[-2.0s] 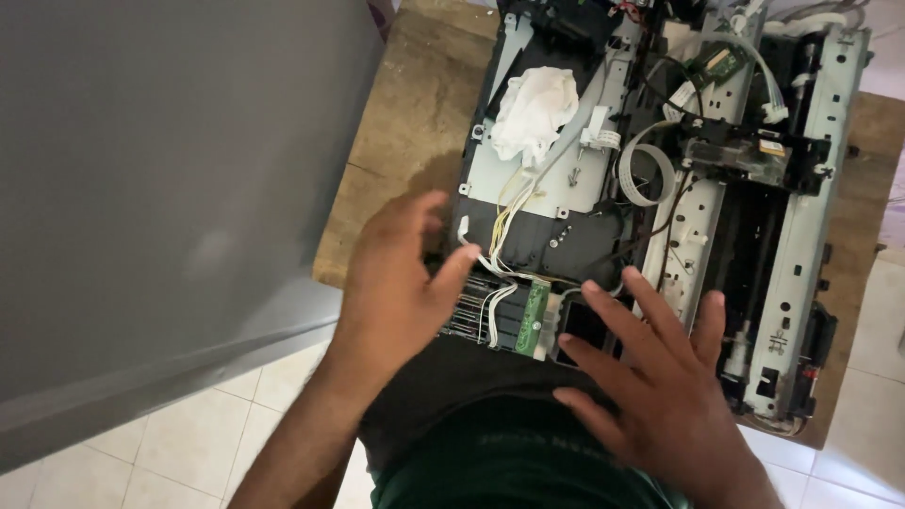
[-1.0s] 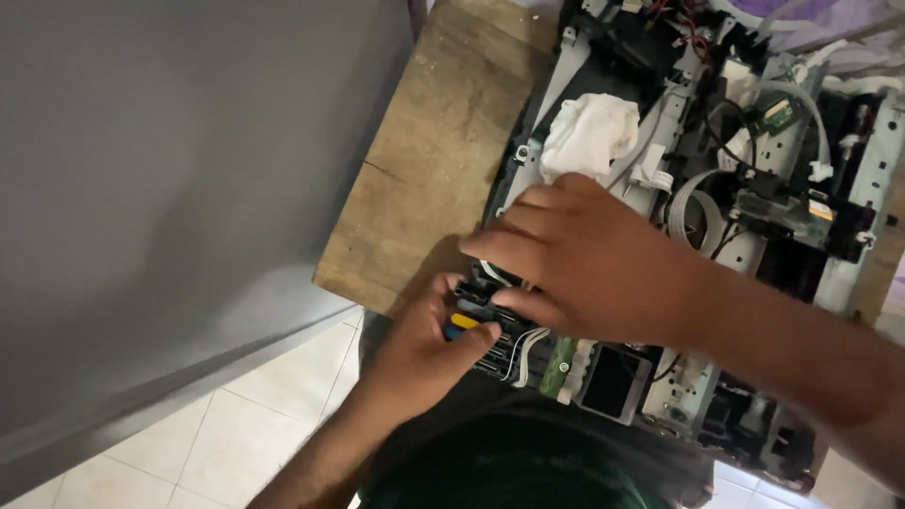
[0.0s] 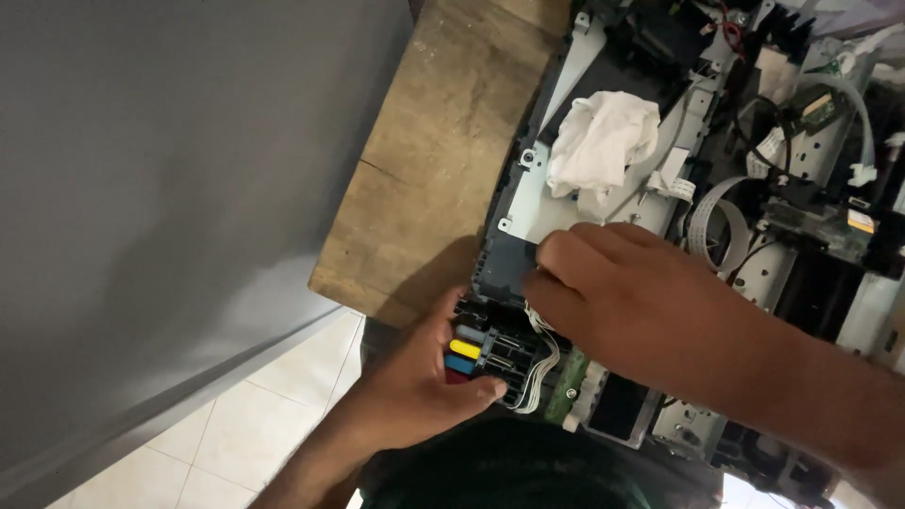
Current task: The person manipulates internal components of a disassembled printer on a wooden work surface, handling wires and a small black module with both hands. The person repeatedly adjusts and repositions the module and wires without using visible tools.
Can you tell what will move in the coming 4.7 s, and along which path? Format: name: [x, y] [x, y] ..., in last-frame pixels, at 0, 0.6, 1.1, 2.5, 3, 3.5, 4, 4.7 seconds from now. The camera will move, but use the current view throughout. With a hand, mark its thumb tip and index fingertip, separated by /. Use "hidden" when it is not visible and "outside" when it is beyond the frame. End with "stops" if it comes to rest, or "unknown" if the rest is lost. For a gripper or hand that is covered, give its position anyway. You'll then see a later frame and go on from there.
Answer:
black ink module with colored tabs: [512, 368] [509, 373] [506, 369] [527, 408] [542, 419] [543, 404] [542, 404] [549, 409]
white wire bundle with connectors: [537, 320] [532, 317] [530, 355] [530, 355] [536, 351] [549, 338] [573, 356] [579, 363]
left hand: [504, 379]/[460, 287] [481, 375]/[433, 284] [470, 314]/[478, 315] [545, 415]/[513, 368] [532, 393]/[514, 370] [543, 396]/[516, 369] [563, 401]/[515, 370] [563, 398]/[522, 374]
right hand: [577, 296]/[541, 285] [572, 359]/[551, 290] [531, 428]/[565, 348] [535, 465]/[572, 380] [569, 374]/[528, 368] [576, 374]/[553, 375] [585, 376]/[576, 393] [592, 377]/[588, 392]

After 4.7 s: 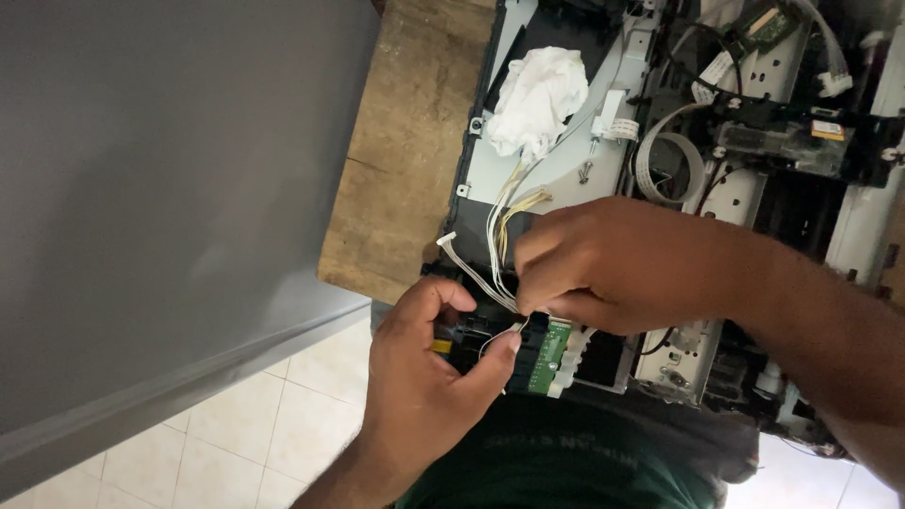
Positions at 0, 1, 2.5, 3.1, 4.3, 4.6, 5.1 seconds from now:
right hand: [536, 313]/[534, 326] [538, 331]/[548, 325] [531, 293]/[485, 265] [534, 312]/[479, 261] [537, 303]/[512, 317] [536, 308]/[504, 306] [538, 312]/[525, 318]

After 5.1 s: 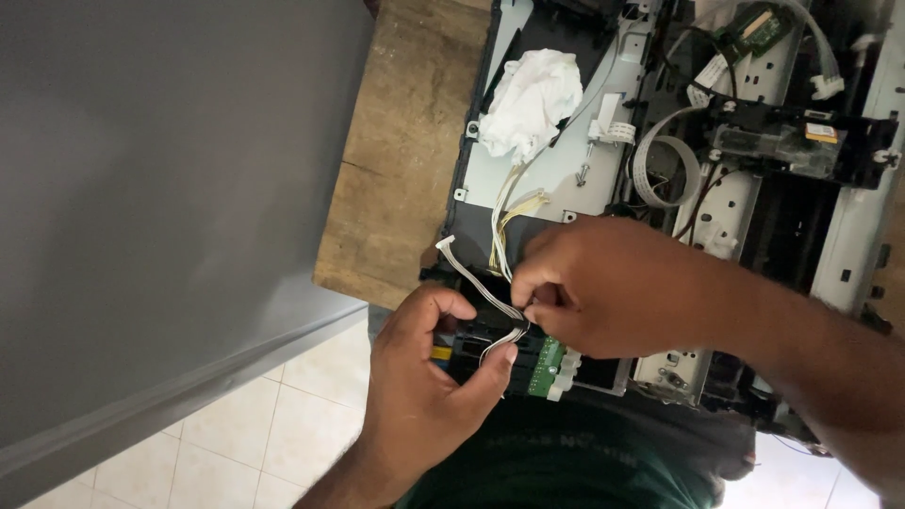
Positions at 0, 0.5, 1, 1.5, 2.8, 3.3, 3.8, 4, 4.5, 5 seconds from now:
white wire bundle with connectors: [492, 293] [487, 298] [492, 294] [485, 301] [498, 286] [493, 290] [480, 293] [483, 286] [474, 274] [477, 264]
right hand: [536, 315]/[523, 321] [536, 309]/[512, 318] [533, 319]/[527, 327] [532, 302]/[504, 318] [511, 308]/[534, 320] [503, 276]/[497, 278] [509, 318]/[475, 293] [496, 296]/[492, 277] [491, 302]/[485, 274] [475, 264]/[529, 267]

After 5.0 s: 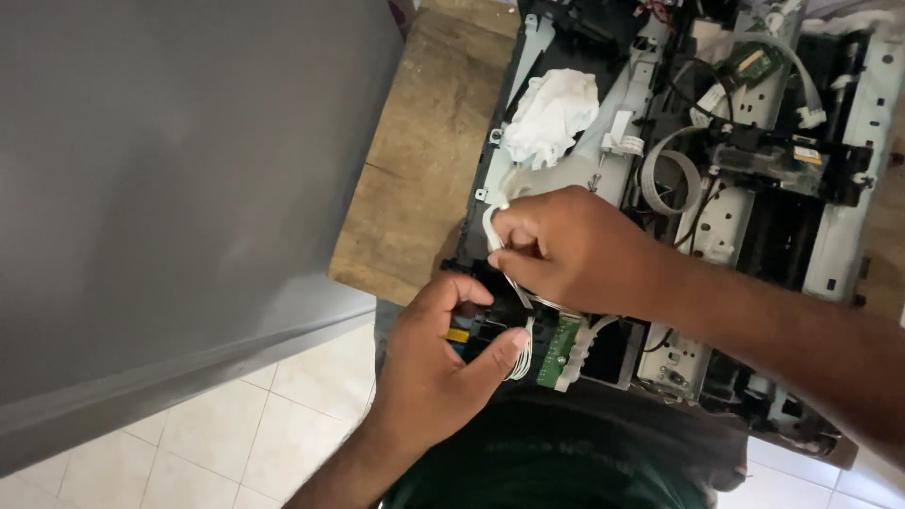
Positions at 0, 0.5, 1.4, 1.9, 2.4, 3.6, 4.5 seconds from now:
black ink module with colored tabs: [512, 339] [515, 336] [506, 341] [495, 333] [495, 329] stops
left hand: [518, 331]/[488, 307] [524, 338]/[487, 299] [503, 311]/[471, 287] [484, 299]/[471, 291] [475, 300]/[444, 263] [481, 304]/[476, 285] [481, 269]/[462, 229]
right hand: [496, 256]/[549, 257] [497, 233]/[544, 246] [553, 398]/[546, 311] [545, 387]/[539, 301] [546, 384]/[540, 297] [533, 237]/[538, 234] [591, 287]/[609, 261]

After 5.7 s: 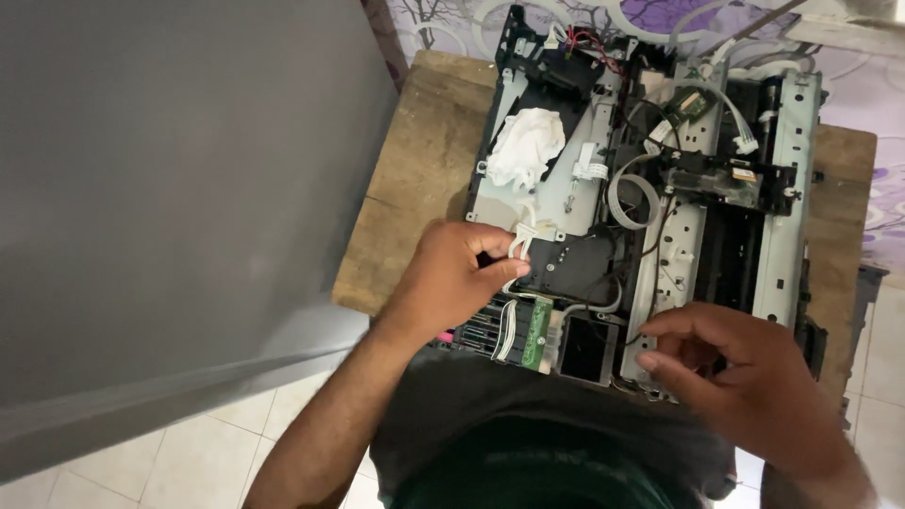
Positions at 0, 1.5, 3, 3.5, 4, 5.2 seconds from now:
white wire bundle with connectors: [518, 257] [518, 256] [498, 254] stops
left hand: [531, 264]/[494, 285] [525, 264]/[494, 280] [483, 244]/[475, 221] [462, 265]/[465, 258] [466, 274]/[470, 259] [472, 288]/[468, 290]
right hand: [646, 362]/[643, 341] [471, 372]/[502, 286] [642, 418]/[630, 344] unknown

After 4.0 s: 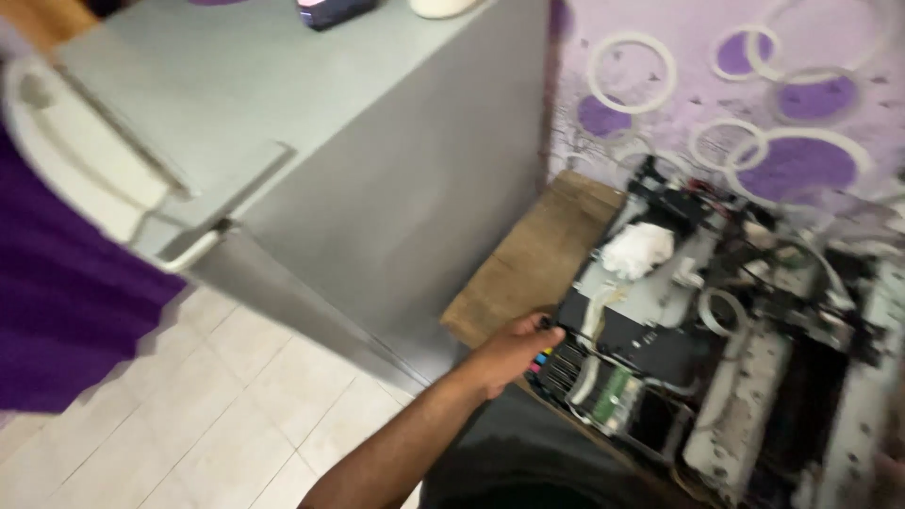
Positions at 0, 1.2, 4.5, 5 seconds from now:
disassembled printer chassis: [731, 325] [728, 324] [717, 330] [715, 334]
left hand: [561, 328]/[564, 322] [564, 338]/[559, 342] [585, 266]/[588, 265] [587, 266]/[595, 269]

